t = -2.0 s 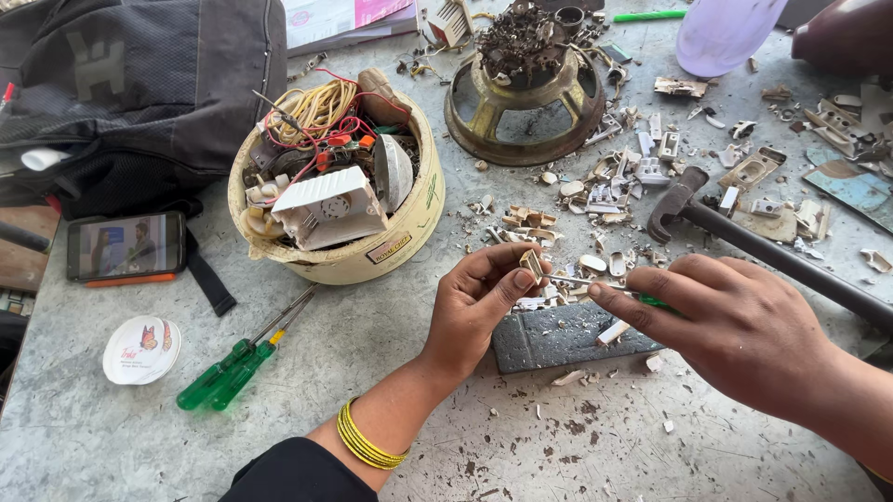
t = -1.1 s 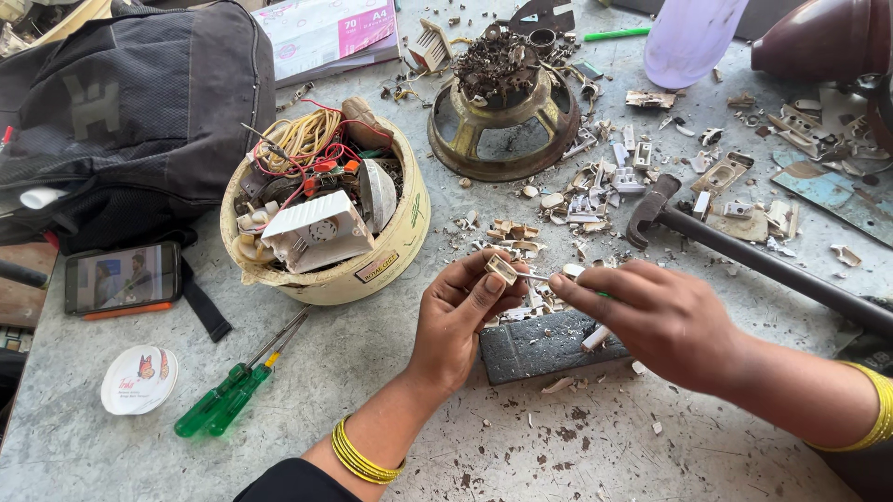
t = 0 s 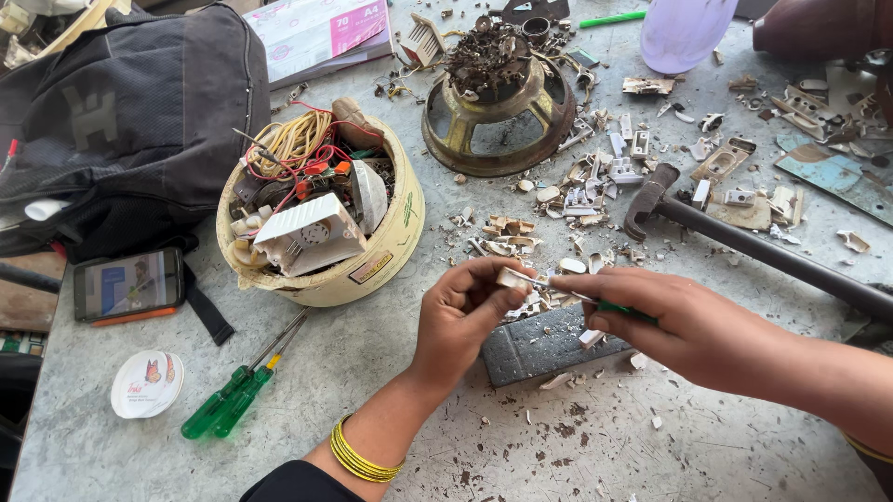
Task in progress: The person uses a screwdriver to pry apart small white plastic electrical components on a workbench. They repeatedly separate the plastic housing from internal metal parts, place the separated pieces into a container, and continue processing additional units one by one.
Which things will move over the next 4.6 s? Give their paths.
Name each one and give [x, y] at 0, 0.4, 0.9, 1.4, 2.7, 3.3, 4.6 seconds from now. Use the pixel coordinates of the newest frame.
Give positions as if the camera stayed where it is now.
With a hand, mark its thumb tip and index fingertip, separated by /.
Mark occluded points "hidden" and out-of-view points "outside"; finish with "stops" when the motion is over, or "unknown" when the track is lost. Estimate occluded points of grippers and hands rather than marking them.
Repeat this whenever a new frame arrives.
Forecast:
green-handled screwdriver: [589, 300] [571, 236] [564, 214] [573, 215] [828, 130] [863, 315] [612, 58]
hollow white plastic switch rocker: [513, 280] [466, 256] hidden hidden hidden hidden [417, 339]
left hand: [517, 297]/[523, 270] [468, 264]/[464, 246] [460, 296]/[471, 295] outside outside outside [422, 359]/[426, 314]
right hand: [589, 326]/[549, 279] [608, 272]/[577, 224] [601, 258]/[576, 204] [606, 257]/[584, 206] [773, 139]/[779, 86] [879, 339]/[868, 304] [598, 88]/[607, 73]

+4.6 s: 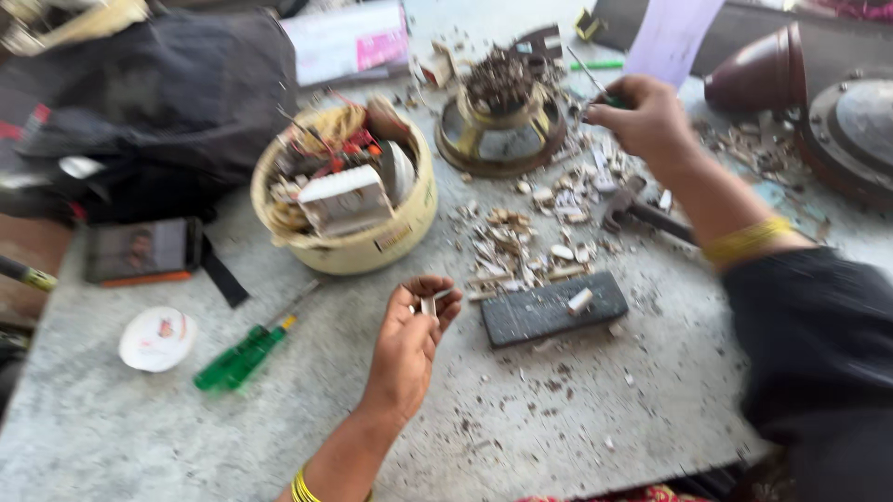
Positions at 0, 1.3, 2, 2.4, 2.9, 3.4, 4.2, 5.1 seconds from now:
green-handled screwdriver: [603, 92] [609, 236] [618, 273] [599, 276] [579, 292] [578, 289] [629, 295] [629, 295]
hollow white plastic switch rocker: [428, 305] [440, 284] hidden hidden hidden hidden hidden hidden
white switch piece with metal contacts: [580, 300] [580, 300] [580, 300] [569, 299] [552, 302] [558, 303] stops
left hand: [431, 324]/[439, 284] [444, 295]/[447, 273] [488, 329]/[487, 295] [503, 352]/[510, 319] [512, 351]/[515, 313] [543, 322]/[554, 296] [554, 306]/[559, 289] [561, 322]/[554, 299]
right hand: [591, 114]/[598, 105] [595, 254]/[592, 233] [611, 300]/[600, 288] [588, 296]/[588, 281] [570, 308]/[563, 287] [570, 303]/[567, 282] [587, 328]/[576, 302] [591, 299]/[582, 280]

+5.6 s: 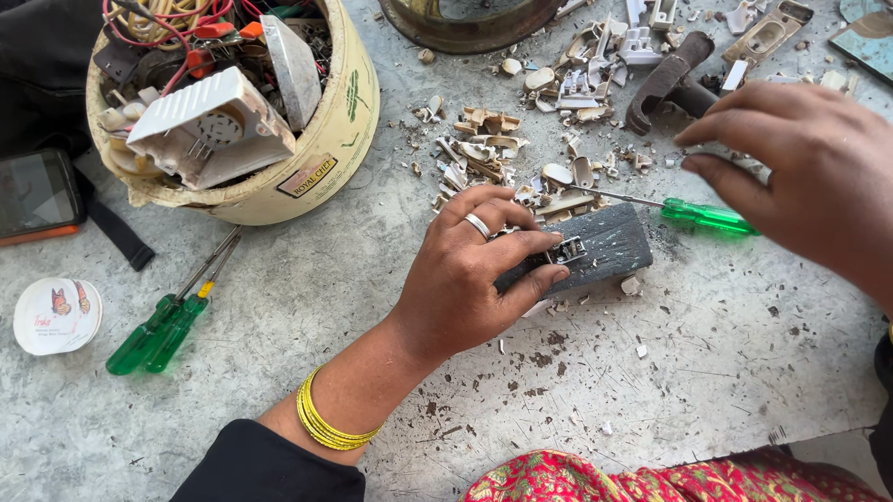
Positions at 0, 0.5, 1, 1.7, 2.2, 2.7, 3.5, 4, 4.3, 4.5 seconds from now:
green-handled screwdriver: [670, 208] [670, 208] [671, 206] [612, 240] [600, 246] [604, 253] [625, 251] [626, 257] stops
white switch piece with metal contacts: [565, 251] [569, 250] [546, 224] [482, 193] [488, 195] [508, 208] [505, 213] stops
left hand: [558, 280]/[553, 242] [561, 276]/[555, 239] [537, 248]/[538, 208] [471, 197]/[486, 159] [480, 205]/[491, 165] [508, 223]/[516, 187] [496, 221]/[499, 181] [497, 226]/[508, 189] [501, 232]/[507, 192] [506, 238]/[510, 189]
right hand: [686, 168]/[688, 145] [706, 142]/[718, 98] [685, 221]/[692, 196] [631, 250]/[597, 229] [617, 251]/[590, 240] [617, 268]/[586, 238] [626, 268]/[591, 233] [633, 266]/[602, 246] [632, 269]/[604, 250] [633, 268]/[596, 249]

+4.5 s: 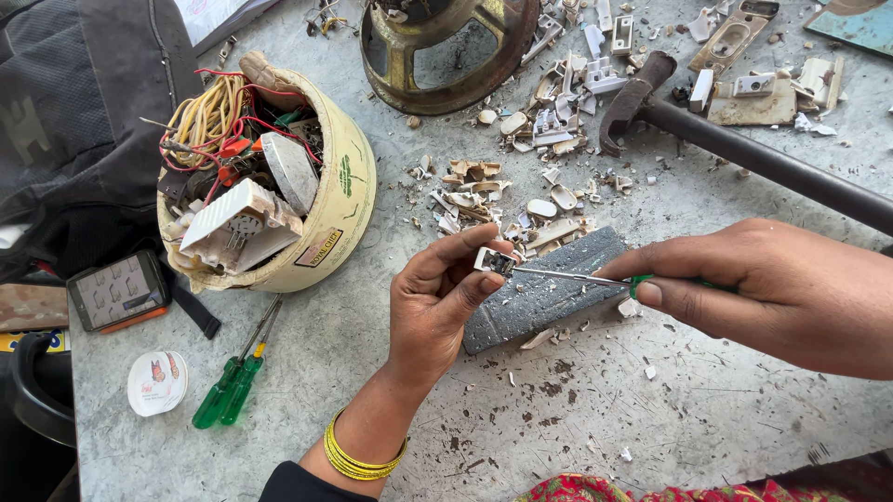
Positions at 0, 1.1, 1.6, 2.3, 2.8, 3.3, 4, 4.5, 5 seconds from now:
green-handled screwdriver: [631, 284] [623, 287] [618, 280] [626, 261] [623, 274] [612, 273] [606, 268] [636, 265] [639, 268]
left hand: [493, 284]/[490, 236] [501, 282]/[503, 248] [502, 279]/[503, 249] [509, 281]/[509, 250] [504, 280]/[505, 249] [506, 282]/[505, 250] [509, 282]/[510, 251] stops
right hand: [630, 296]/[602, 274] [645, 315]/[593, 267] [670, 320]/[584, 262] [673, 296]/[601, 248] [677, 314]/[600, 258] [658, 307]/[624, 250] [673, 306]/[612, 245] [649, 296]/[632, 242] [664, 295]/[636, 250]

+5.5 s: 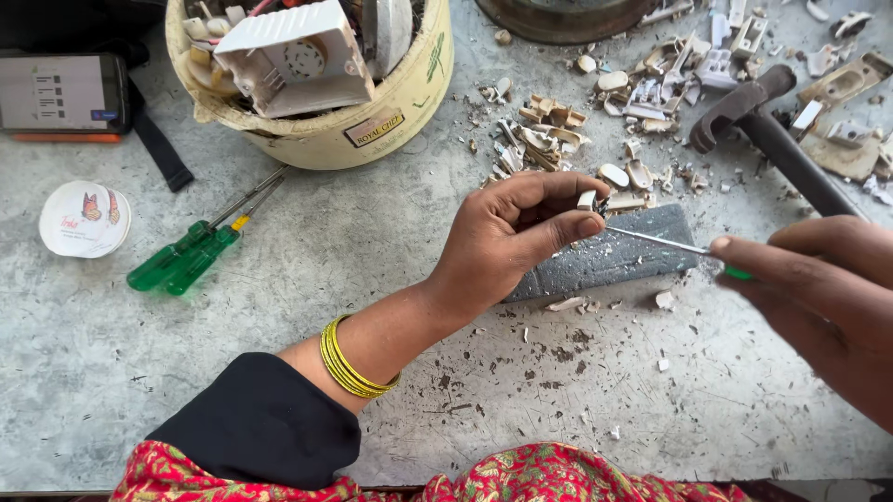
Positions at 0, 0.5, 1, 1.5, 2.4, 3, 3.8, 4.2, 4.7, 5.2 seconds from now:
green-handled screwdriver: [719, 259] [737, 261] [742, 266] [741, 265] [712, 256] [723, 264] [732, 269] [752, 251] [736, 233] [722, 217]
white switch piece with metal contacts: [592, 204] [602, 202] [610, 205] [612, 204] [610, 202] [610, 201] [607, 210] [599, 200] [625, 229] [640, 260]
left hand: [587, 226]/[600, 192] [600, 226]/[611, 192] [602, 229]/[618, 195] [610, 230]/[625, 197] [608, 227]/[620, 196] [606, 227]/[620, 194] [604, 238]/[612, 207] [584, 216]/[605, 182] [615, 255]/[638, 209] [623, 277]/[648, 243]
right hand: [727, 290]/[720, 246] [734, 283]/[725, 235] [736, 294]/[725, 238] [742, 300]/[717, 238] [736, 301]/[706, 244] [732, 305]/[701, 246] [739, 291]/[719, 247] [759, 273]/[741, 234] [682, 283]/[689, 254] [653, 286]/[665, 253]

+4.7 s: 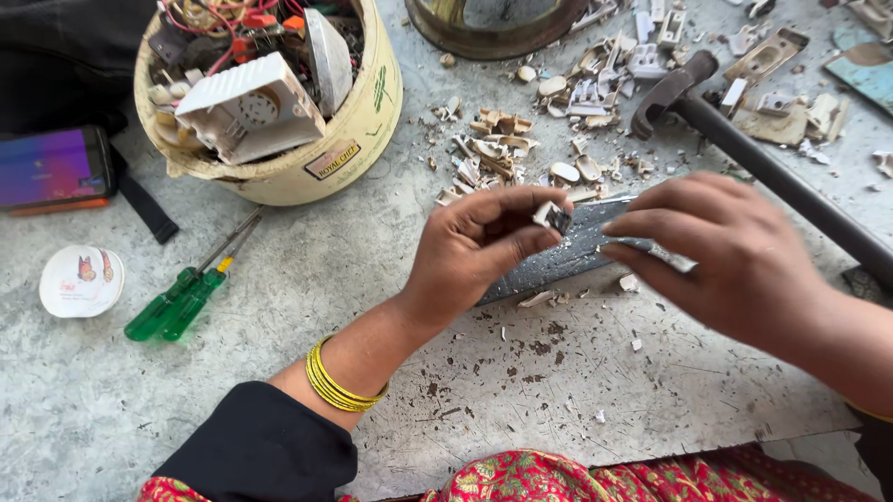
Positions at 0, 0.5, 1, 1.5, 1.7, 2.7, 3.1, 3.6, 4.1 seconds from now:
green-handled screwdriver: [660, 210] [648, 198] [648, 198] [652, 193] [669, 191] [646, 231] [661, 230] [673, 221] [674, 220]
white switch piece with metal contacts: [553, 218] [572, 244] [550, 217] [518, 193] [531, 189] [522, 192] [533, 202] stops
left hand: [547, 242]/[561, 198] [560, 262]/[575, 228] [552, 246]/[555, 217] [514, 209]/[534, 174] [519, 206]/[541, 166] [516, 208]/[530, 169] [531, 224]/[542, 188] stops
right hand: [615, 260]/[618, 233] [589, 266]/[592, 234] [684, 216]/[678, 179] [706, 184]/[711, 171] [682, 196]/[698, 174] [664, 236]/[653, 232] [674, 243]/[660, 221] [678, 247]/[671, 195] [693, 261]/[668, 211]

